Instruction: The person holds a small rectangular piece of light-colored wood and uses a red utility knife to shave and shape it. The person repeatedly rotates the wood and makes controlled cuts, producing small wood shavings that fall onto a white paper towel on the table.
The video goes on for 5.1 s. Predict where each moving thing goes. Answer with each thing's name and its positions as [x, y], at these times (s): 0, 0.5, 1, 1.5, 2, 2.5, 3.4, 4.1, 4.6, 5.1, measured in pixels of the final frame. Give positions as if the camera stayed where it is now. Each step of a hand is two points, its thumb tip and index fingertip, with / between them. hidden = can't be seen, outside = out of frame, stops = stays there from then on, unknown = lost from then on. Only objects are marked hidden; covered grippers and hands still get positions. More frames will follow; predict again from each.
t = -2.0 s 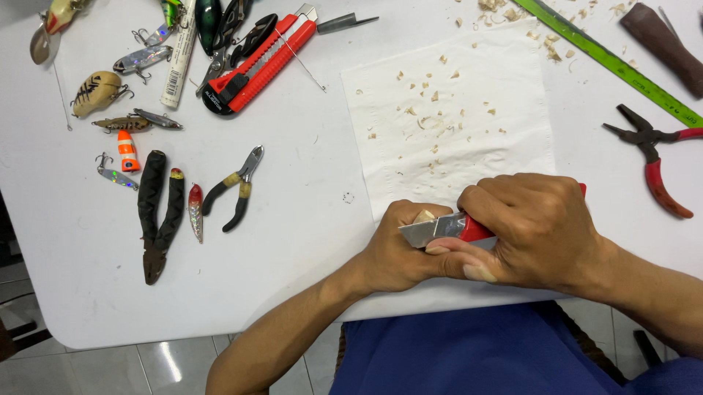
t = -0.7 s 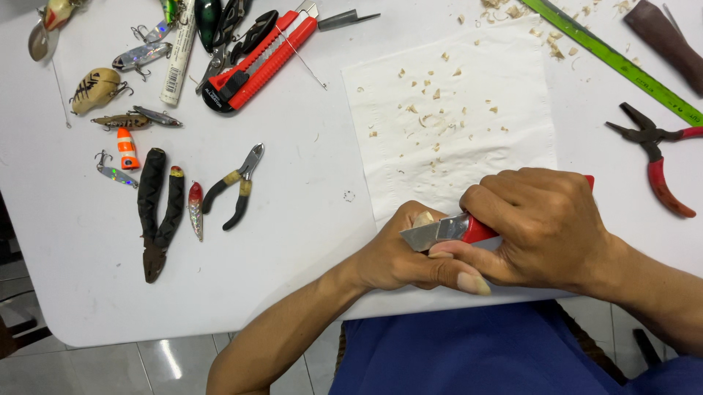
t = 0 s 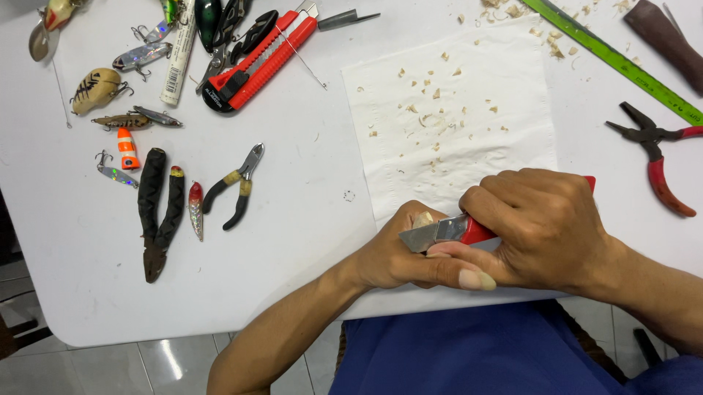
small light-colored wood piece: [423, 222] [422, 222] [424, 225] [424, 228] [430, 197] [428, 205] [440, 202] [439, 204] [431, 231] [434, 195]
red utility knife with extended blade: [485, 226] [485, 226] [487, 232] [506, 216] [534, 159] [527, 177] [507, 209] [505, 210] [513, 204] [535, 181]
left hand: [480, 282]/[418, 253] [483, 284]/[417, 256] [481, 276]/[409, 254] [480, 282]/[418, 248] [450, 203]/[433, 220] [458, 208]/[464, 213] [491, 274]/[441, 214] [489, 255]/[438, 209] [489, 266]/[419, 241] [452, 202]/[448, 188]
right hand: [431, 251]/[491, 228] [432, 252]/[490, 227] [439, 254]/[493, 233] [460, 238]/[504, 219] [503, 156]/[492, 149] [494, 181]/[498, 178] [451, 230]/[505, 204] [447, 235]/[506, 209] [456, 219]/[516, 205] [498, 188]/[513, 178]

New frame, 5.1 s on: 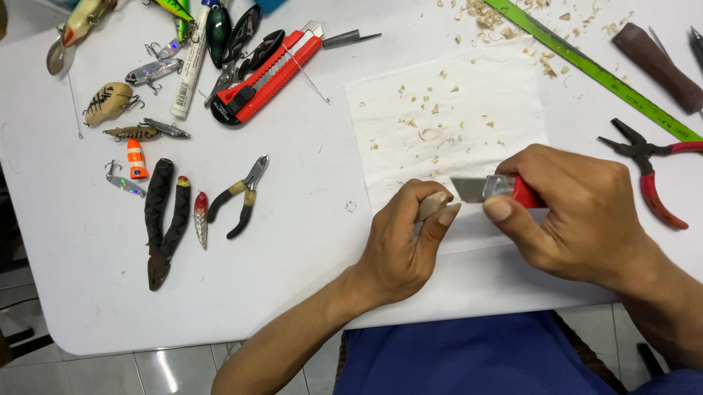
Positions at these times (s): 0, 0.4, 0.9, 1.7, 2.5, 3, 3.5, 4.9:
small light-colored wood piece: [432, 205] [432, 216] [438, 217] [441, 215] [438, 225] [421, 226] [439, 217] [428, 224]
red utility knife with extended blade: [527, 193] [499, 222] [499, 224] [500, 224] [497, 233] [518, 214] [497, 227] [514, 213]
left hand: [448, 212]/[445, 199] [452, 234]/[453, 216] [445, 264]/[449, 232] [480, 275]/[453, 227] [477, 283]/[439, 237] [478, 292]/[420, 241] [487, 296]/[445, 218] [487, 302]/[424, 233]
right hand: [492, 199]/[507, 190] [448, 248]/[487, 215] [448, 249]/[487, 218] [447, 247]/[491, 218] [444, 251]/[499, 231] [472, 230]/[508, 207] [447, 249]/[492, 220] [467, 227]/[508, 208]

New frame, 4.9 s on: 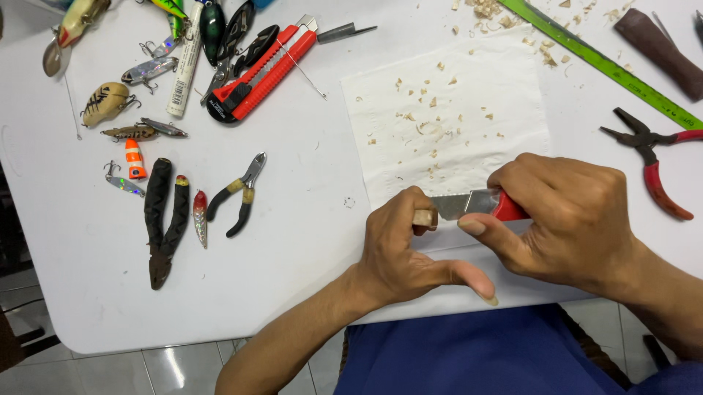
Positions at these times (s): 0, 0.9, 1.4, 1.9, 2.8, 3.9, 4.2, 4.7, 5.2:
small light-colored wood piece: [424, 218] [431, 223] [438, 208] [428, 202] [436, 212] [429, 226] [430, 228] [431, 237] [425, 232]
red utility knife with extended blade: [512, 206] [493, 227] [512, 193] [518, 197] [508, 216] [515, 214] [498, 229] stops
left hand: [484, 297]/[421, 228] [484, 294]/[425, 240] [467, 228]/[455, 208] [443, 203]/[447, 196] [453, 264]/[454, 207] [479, 299]/[428, 230] [476, 300]/[431, 235] [476, 304]/[425, 249] [480, 297]/[412, 258]
right hand: [463, 221]/[506, 201] [441, 251]/[492, 223] [469, 204]/[504, 188] [474, 215]/[502, 189] [452, 235]/[499, 209] [464, 237]/[505, 209] [446, 258]/[495, 223] [441, 268]/[500, 236] [444, 263]/[500, 232]

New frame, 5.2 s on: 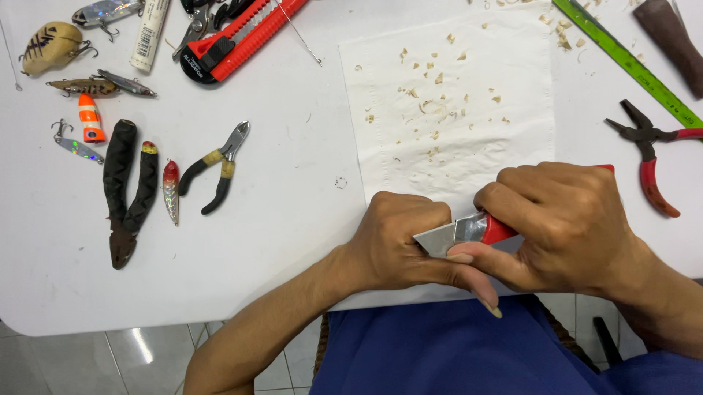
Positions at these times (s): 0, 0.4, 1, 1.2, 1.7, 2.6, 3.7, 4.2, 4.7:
small light-colored wood piece: [430, 219] [426, 214] [408, 207] [415, 194] [423, 182] [431, 188] [424, 195] [424, 203] [444, 187]
red utility knife with extended blade: [504, 224] [546, 159] [535, 147] [543, 154] [548, 155] [520, 164] [540, 157] [524, 176] [525, 172]
left hand: [484, 291]/[413, 246] [484, 274]/[411, 236] [467, 245]/[404, 226] [457, 222]/[416, 215] [453, 186]/[453, 190] [439, 195]/[443, 154] [435, 200]/[448, 212] [421, 207]/[435, 221] [442, 197]/[444, 208]
right hand: [446, 253]/[505, 222] [516, 176]/[529, 80] [516, 157]/[497, 98] [512, 157]/[499, 110] [505, 159]/[474, 129] [465, 172]/[440, 159] [487, 151]/[457, 149] [461, 197]/[436, 175] [458, 183]/[457, 182]

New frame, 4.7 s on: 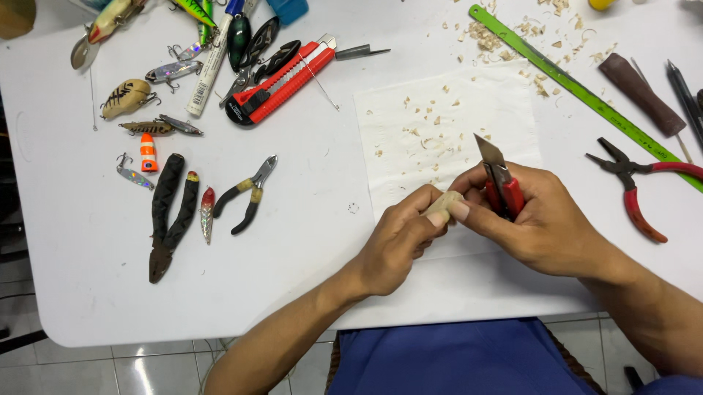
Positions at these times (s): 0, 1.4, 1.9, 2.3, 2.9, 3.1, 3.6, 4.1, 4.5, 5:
small light-colored wood piece: [442, 207] [421, 206] [420, 196] [422, 212] [426, 219] [428, 220] [429, 225] stops
red utility knife with extended blade: [510, 194] [509, 195] [515, 193] [513, 193] [492, 213] [491, 218] [490, 228] [498, 225] [489, 229] [490, 231]
left hand: [440, 216]/[443, 226] [405, 170]/[444, 207] [420, 184]/[438, 215] [462, 237]/[439, 208] [468, 251]/[441, 225] [469, 257]/[437, 241] [467, 261]/[427, 253] [477, 280]/[430, 251] [476, 275]/[427, 252] [474, 274]/[428, 257]
right hand: [453, 204]/[454, 204] [478, 198]/[477, 189] [486, 191]/[483, 190] [485, 194]/[484, 193] [452, 226]/[471, 201] [451, 232]/[468, 205] [451, 239]/[475, 217] [459, 240]/[483, 219] [451, 242]/[477, 220] [448, 243]/[483, 225]

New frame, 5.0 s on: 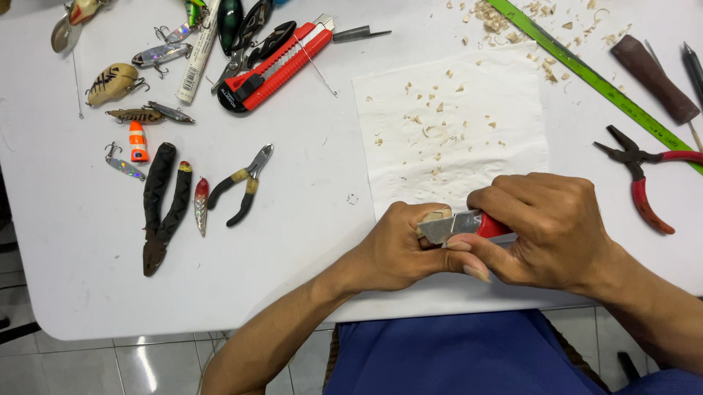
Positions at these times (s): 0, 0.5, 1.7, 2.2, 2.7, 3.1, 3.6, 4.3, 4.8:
small light-colored wood piece: [432, 219] [432, 219] [425, 221] [427, 222] [422, 223] [426, 224] [420, 207] [413, 204] [423, 196]
red utility knife with extended blade: [495, 224] [496, 225] [492, 222] [492, 226] [502, 215] [492, 226] [516, 189] [514, 187] [519, 183]
left hand: [479, 269]/[431, 252] [476, 271]/[430, 252] [475, 272]/[421, 249] [475, 275]/[421, 250] [476, 279]/[416, 240] [478, 278]/[421, 253] [465, 248]/[415, 226] [365, 185]/[411, 224] [421, 178]/[437, 202]
right hand: [451, 236]/[488, 217] [451, 238]/[491, 221] [452, 239]/[478, 212] [451, 241]/[479, 218] [461, 234]/[476, 207] [455, 244]/[474, 218] [485, 190]/[494, 193] [484, 186]/[492, 193] [502, 183]/[471, 192]

